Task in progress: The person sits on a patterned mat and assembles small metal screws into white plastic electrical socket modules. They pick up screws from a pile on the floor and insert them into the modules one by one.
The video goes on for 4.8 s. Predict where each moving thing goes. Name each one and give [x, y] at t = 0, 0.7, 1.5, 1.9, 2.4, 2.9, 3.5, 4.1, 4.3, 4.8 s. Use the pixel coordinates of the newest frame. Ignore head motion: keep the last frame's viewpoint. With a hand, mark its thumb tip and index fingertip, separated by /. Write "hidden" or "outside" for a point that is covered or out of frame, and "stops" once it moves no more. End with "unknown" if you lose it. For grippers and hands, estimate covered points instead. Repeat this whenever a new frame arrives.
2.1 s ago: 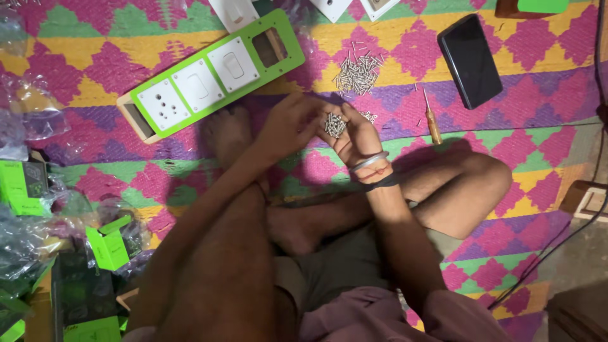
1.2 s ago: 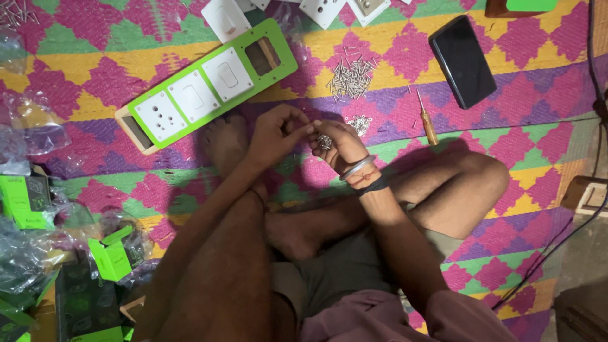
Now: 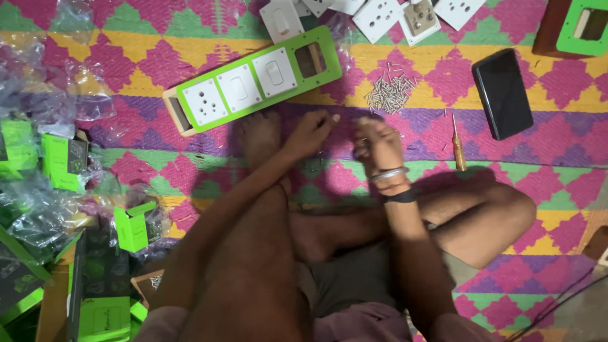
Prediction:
handful of small metal screws: [362, 147] [358, 138] [357, 145] [360, 148] [357, 147] [351, 154] [342, 149] [362, 141] [345, 142] [339, 141]
left hand: [343, 114]/[333, 127] [350, 137]/[355, 126] [347, 129]/[347, 120] [348, 133]/[347, 126] [342, 118]/[338, 128] [343, 117]/[342, 119] [342, 114]/[343, 125] [327, 128]/[322, 127] [331, 142]/[336, 126] [330, 140]/[333, 130]
right hand: [364, 122]/[358, 126] [365, 124]/[357, 119] [358, 126]/[352, 130] [359, 128]/[355, 133] [347, 133]/[345, 135] [347, 134]/[343, 135] [337, 131]/[333, 136] [381, 114]/[360, 121] [365, 122]/[340, 126] [346, 122]/[329, 121]

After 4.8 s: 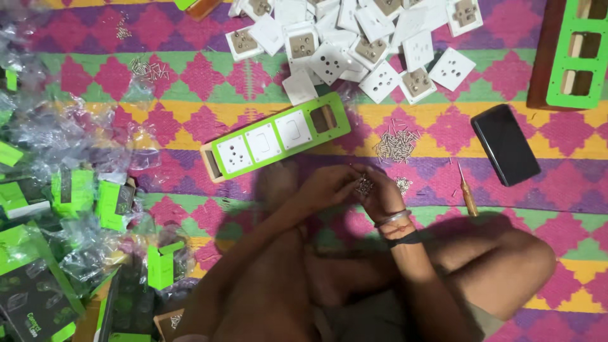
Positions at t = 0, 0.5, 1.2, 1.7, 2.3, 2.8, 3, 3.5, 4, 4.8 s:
handful of small metal screws: [364, 186] [362, 192] [365, 193] [363, 194] [371, 191] [385, 183] [370, 185] [365, 184] [364, 190] [366, 185]
left hand: [356, 186]/[358, 176] [353, 175]/[354, 169] [353, 178]/[349, 175] [354, 160]/[352, 173] [350, 158]/[342, 168] [350, 167]/[343, 166] [356, 178]/[359, 163] [355, 182]/[363, 168] [351, 176]/[350, 166] [351, 162]/[346, 173]
right hand: [370, 168]/[354, 168] [363, 172]/[358, 174] [362, 177]/[360, 176] [357, 179]/[354, 178] [364, 168]/[362, 170] [395, 157]/[382, 161] [384, 170]/[364, 169] [377, 167]/[362, 166] [361, 171]/[356, 172] [354, 175]/[352, 176]

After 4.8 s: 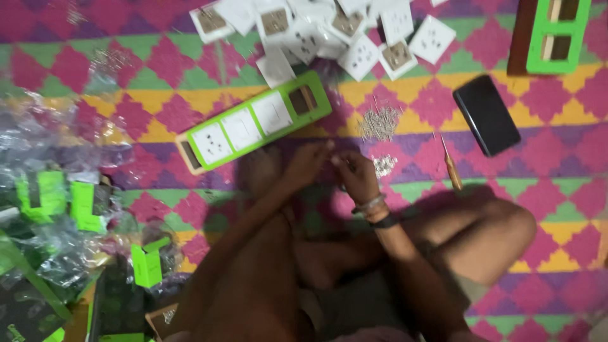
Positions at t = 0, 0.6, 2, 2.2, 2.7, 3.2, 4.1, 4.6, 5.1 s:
handful of small metal screws: [349, 168] [345, 176] [346, 169] [345, 169] [343, 182] [340, 180] [339, 181] [365, 161] [344, 168]
left hand: [332, 146]/[328, 157] [329, 148]/[330, 161] [336, 170]/[342, 158] [336, 169]/[338, 159] [328, 166]/[326, 158] [325, 161]/[319, 162] [319, 149]/[324, 165] [327, 152]/[324, 160] [334, 168]/[337, 158]
right hand: [335, 159]/[333, 160] [335, 161]/[331, 164] [356, 153]/[337, 154] [354, 153]/[338, 154] [340, 163]/[336, 164] [333, 163]/[329, 164] [329, 164]/[324, 166] [372, 139]/[358, 146] [355, 151]/[337, 150]

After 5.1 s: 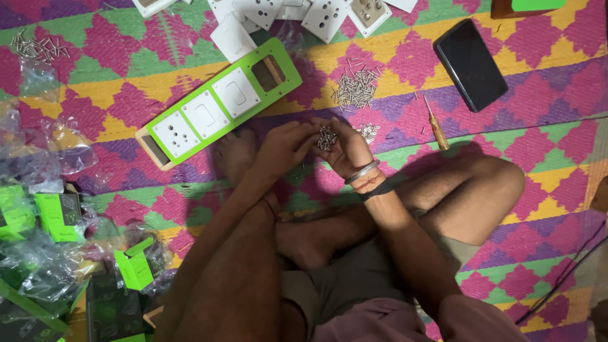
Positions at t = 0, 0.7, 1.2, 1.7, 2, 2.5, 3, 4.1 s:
handful of small metal screws: [326, 138] [330, 149] [328, 149] [327, 148] [326, 148] [334, 137] [325, 139] [329, 150]
left hand: [316, 140]/[317, 129] [310, 134]/[307, 129] [309, 129]/[305, 128] [308, 126]/[310, 135] [305, 122]/[310, 137] [317, 137]/[318, 127] [314, 141]/[317, 129] [308, 126]/[308, 132]
right hand: [336, 119]/[317, 120] [323, 129]/[318, 129] [319, 131]/[316, 135] [316, 132]/[312, 136] [314, 133]/[310, 137] [348, 116]/[327, 120] [336, 118]/[317, 120] [317, 133]/[315, 134]

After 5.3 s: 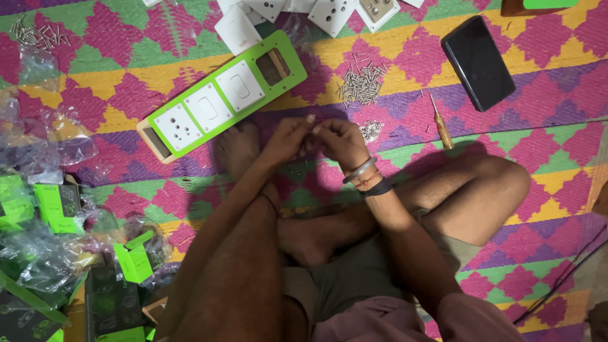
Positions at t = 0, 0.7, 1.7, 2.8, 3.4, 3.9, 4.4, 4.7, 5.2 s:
handful of small metal screws: [329, 144] [331, 133] [327, 140] [328, 144] [345, 132] [330, 133] [327, 133] [327, 135] [331, 144]
left hand: [309, 118]/[314, 138] [319, 132]/[322, 116] [310, 128]/[306, 119] [307, 115]/[312, 130] [319, 125]/[309, 130] [318, 136]/[323, 123] [318, 137]/[319, 125] [318, 138]/[319, 127] [313, 130]/[310, 122]
right hand: [319, 130]/[315, 132] [343, 112]/[322, 116] [319, 123]/[314, 127] [318, 126]/[314, 130] [354, 98]/[338, 108] [346, 109]/[318, 113] [338, 111]/[314, 112] [336, 113]/[314, 114] [323, 125]/[321, 129]

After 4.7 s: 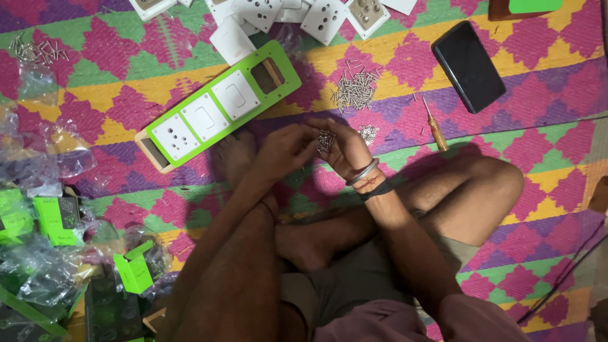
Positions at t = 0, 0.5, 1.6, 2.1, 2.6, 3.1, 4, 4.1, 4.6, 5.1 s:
handful of small metal screws: [324, 142] [328, 150] [339, 138] [328, 140] [323, 150] [325, 153] [328, 153] stops
left hand: [315, 145]/[316, 135] [310, 137]/[307, 130] [314, 135]/[309, 127] [315, 144]/[319, 132] [308, 134]/[306, 125] [309, 137]/[307, 133] [308, 133]/[300, 140] [307, 131]/[301, 138] [302, 127]/[308, 134] [299, 123]/[307, 140]
right hand: [332, 120]/[310, 121] [320, 132]/[318, 136] [354, 111]/[331, 118] [341, 116]/[315, 119] [321, 128]/[315, 133] [321, 132]/[318, 133] [316, 135]/[313, 138] [315, 135]/[312, 137] [318, 134]/[314, 137] [320, 132]/[316, 135]

